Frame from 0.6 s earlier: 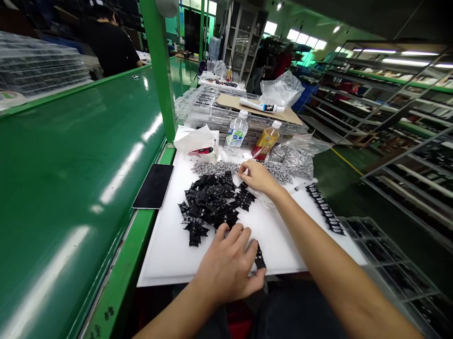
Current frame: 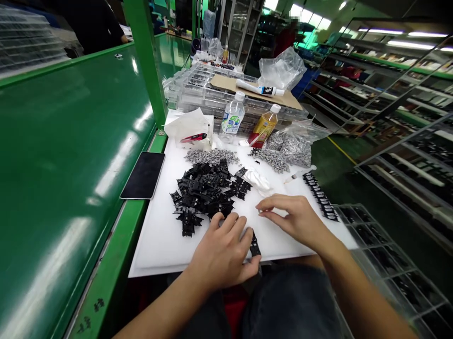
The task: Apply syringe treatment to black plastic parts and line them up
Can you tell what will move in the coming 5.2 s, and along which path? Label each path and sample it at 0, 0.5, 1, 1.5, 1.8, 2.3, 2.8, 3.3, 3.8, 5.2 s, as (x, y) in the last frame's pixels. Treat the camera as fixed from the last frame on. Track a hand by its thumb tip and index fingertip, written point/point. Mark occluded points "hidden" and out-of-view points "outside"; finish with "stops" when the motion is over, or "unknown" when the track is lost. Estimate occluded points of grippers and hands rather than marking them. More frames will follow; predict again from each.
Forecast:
tiny gray plastic piece: (258, 211) (255, 224) (260, 225) (260, 224) (263, 238) (259, 241) (257, 241) (256, 241) hidden (257, 241)
right hand: (261, 211)/(257, 210) (262, 224)/(254, 225) (263, 223)/(262, 226) (263, 223)/(262, 226) (266, 236)/(264, 238) (264, 240)/(261, 245) (263, 240)/(262, 245) (319, 201)/(323, 204) (286, 171)/(284, 172) (285, 238)/(277, 229)

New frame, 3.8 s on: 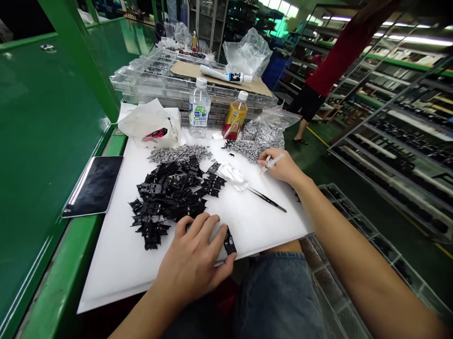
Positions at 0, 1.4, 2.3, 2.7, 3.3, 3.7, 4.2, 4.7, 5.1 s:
tiny gray plastic piece: hidden (252, 229) (254, 230) (236, 243) (229, 241) (230, 240) (225, 235) (230, 234) (229, 234)
left hand: (232, 249)/(227, 229) (233, 252)/(228, 231) (235, 252)/(228, 231) (235, 253)/(228, 232) (235, 254)/(225, 235) (235, 254)/(224, 237) (222, 247)/(227, 230) (224, 244)/(227, 242) (225, 244)/(229, 242)
right hand: (260, 163)/(259, 163) (260, 233)/(252, 226) (259, 228)/(255, 228) (243, 239)/(241, 240) (235, 241)/(228, 246) (233, 240)/(229, 248) (242, 237)/(230, 219) (246, 239)/(233, 232) (246, 241)/(229, 236)

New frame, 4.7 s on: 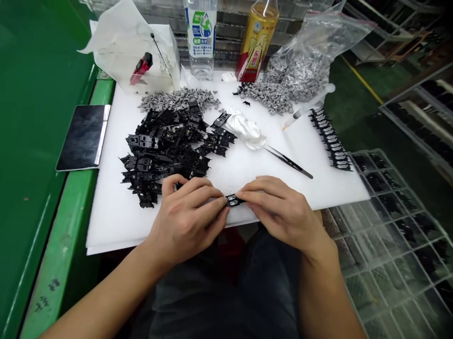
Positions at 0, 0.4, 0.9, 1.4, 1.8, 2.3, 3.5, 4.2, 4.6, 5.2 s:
small black plastic part: (234, 200) (230, 200) (232, 199) (236, 199) (235, 198) (276, 182) (341, 173) stops
small black plastic part: hidden hidden hidden hidden hidden hidden hidden (228, 191) (228, 204) (228, 209)
crumpled white cloth: (246, 130) (246, 130) (246, 130) (246, 130) (246, 130) (246, 130) (246, 130) (242, 164) (236, 156) (222, 76)
tiny gray plastic piece: (233, 202) (233, 202) (232, 202) (233, 202) (253, 194) (277, 185) hidden hidden hidden hidden
tiny gray plastic piece: (231, 198) (231, 197) (231, 197) (232, 197) (252, 189) (277, 179) hidden hidden hidden hidden
left hand: (224, 208)/(228, 206) (225, 208)/(230, 206) (225, 210)/(230, 207) (223, 210)/(229, 203) (217, 205)/(227, 202) (221, 206)/(230, 199) (222, 210)/(226, 206) (218, 209)/(225, 195) (219, 211)/(228, 199) (211, 212)/(228, 205)
right hand: (251, 204)/(236, 196) (251, 206)/(231, 200) (253, 207)/(233, 200) (249, 204)/(240, 188) (246, 203)/(241, 189) (297, 189)/(292, 179) (259, 158)/(250, 152) (242, 198)/(234, 195) (245, 155)/(245, 160) (263, 56)/(269, 52)

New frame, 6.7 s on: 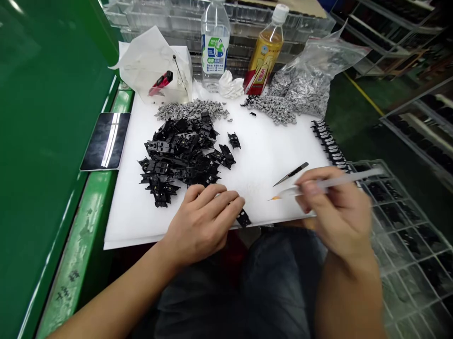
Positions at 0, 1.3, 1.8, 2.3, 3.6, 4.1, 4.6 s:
clear syringe with orange tip: (329, 183) (324, 180) (296, 184) hidden (294, 190) (294, 192) (295, 198)
small black plastic part: (243, 218) (241, 206) stops
left hand: (228, 210)/(243, 200) (247, 219)/(239, 195) (250, 221)/(235, 197) (249, 220)/(236, 195) (248, 221)/(237, 194) (248, 220)/(236, 194) (246, 218)/(237, 195)
right hand: (297, 186)/(292, 189) (322, 176)/(319, 187) (317, 162)/(291, 200) unknown

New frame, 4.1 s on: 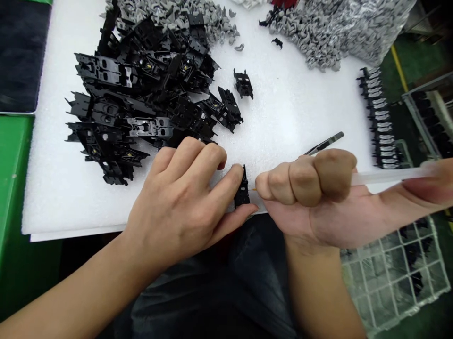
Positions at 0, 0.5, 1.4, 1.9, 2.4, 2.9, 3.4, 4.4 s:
clear syringe with orange tip: (360, 178) (356, 187) (360, 191) (348, 175) (344, 178) (344, 178) (349, 182) (343, 192)
left hand: (251, 209)/(237, 170) (249, 208)/(239, 172) (253, 213)/(236, 174) (253, 210)/(233, 178) stops

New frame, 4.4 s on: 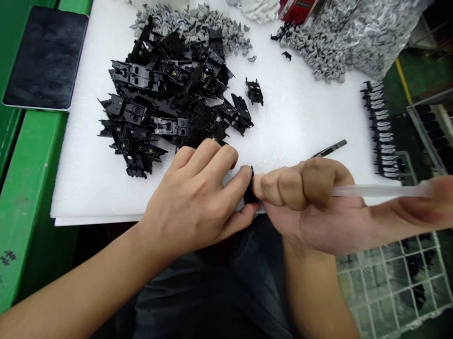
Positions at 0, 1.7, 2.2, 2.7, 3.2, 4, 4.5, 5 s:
clear syringe with orange tip: (345, 190) (352, 47) stops
tiny gray plastic piece: hidden hidden (240, 47) (269, 160) (269, 186) (253, 188) stops
left hand: (259, 209)/(241, 177) (247, 203)/(236, 180) (245, 206)/(233, 184) (247, 204)/(236, 183) (250, 204)/(239, 180) (253, 207)/(240, 178) stops
right hand: (372, 170)/(326, 204) outside (253, 54)/(241, 66) (279, 157)/(276, 164) (274, 185)/(273, 188) (260, 188)/(255, 196) (256, 186)/(266, 199) (267, 187)/(270, 193)

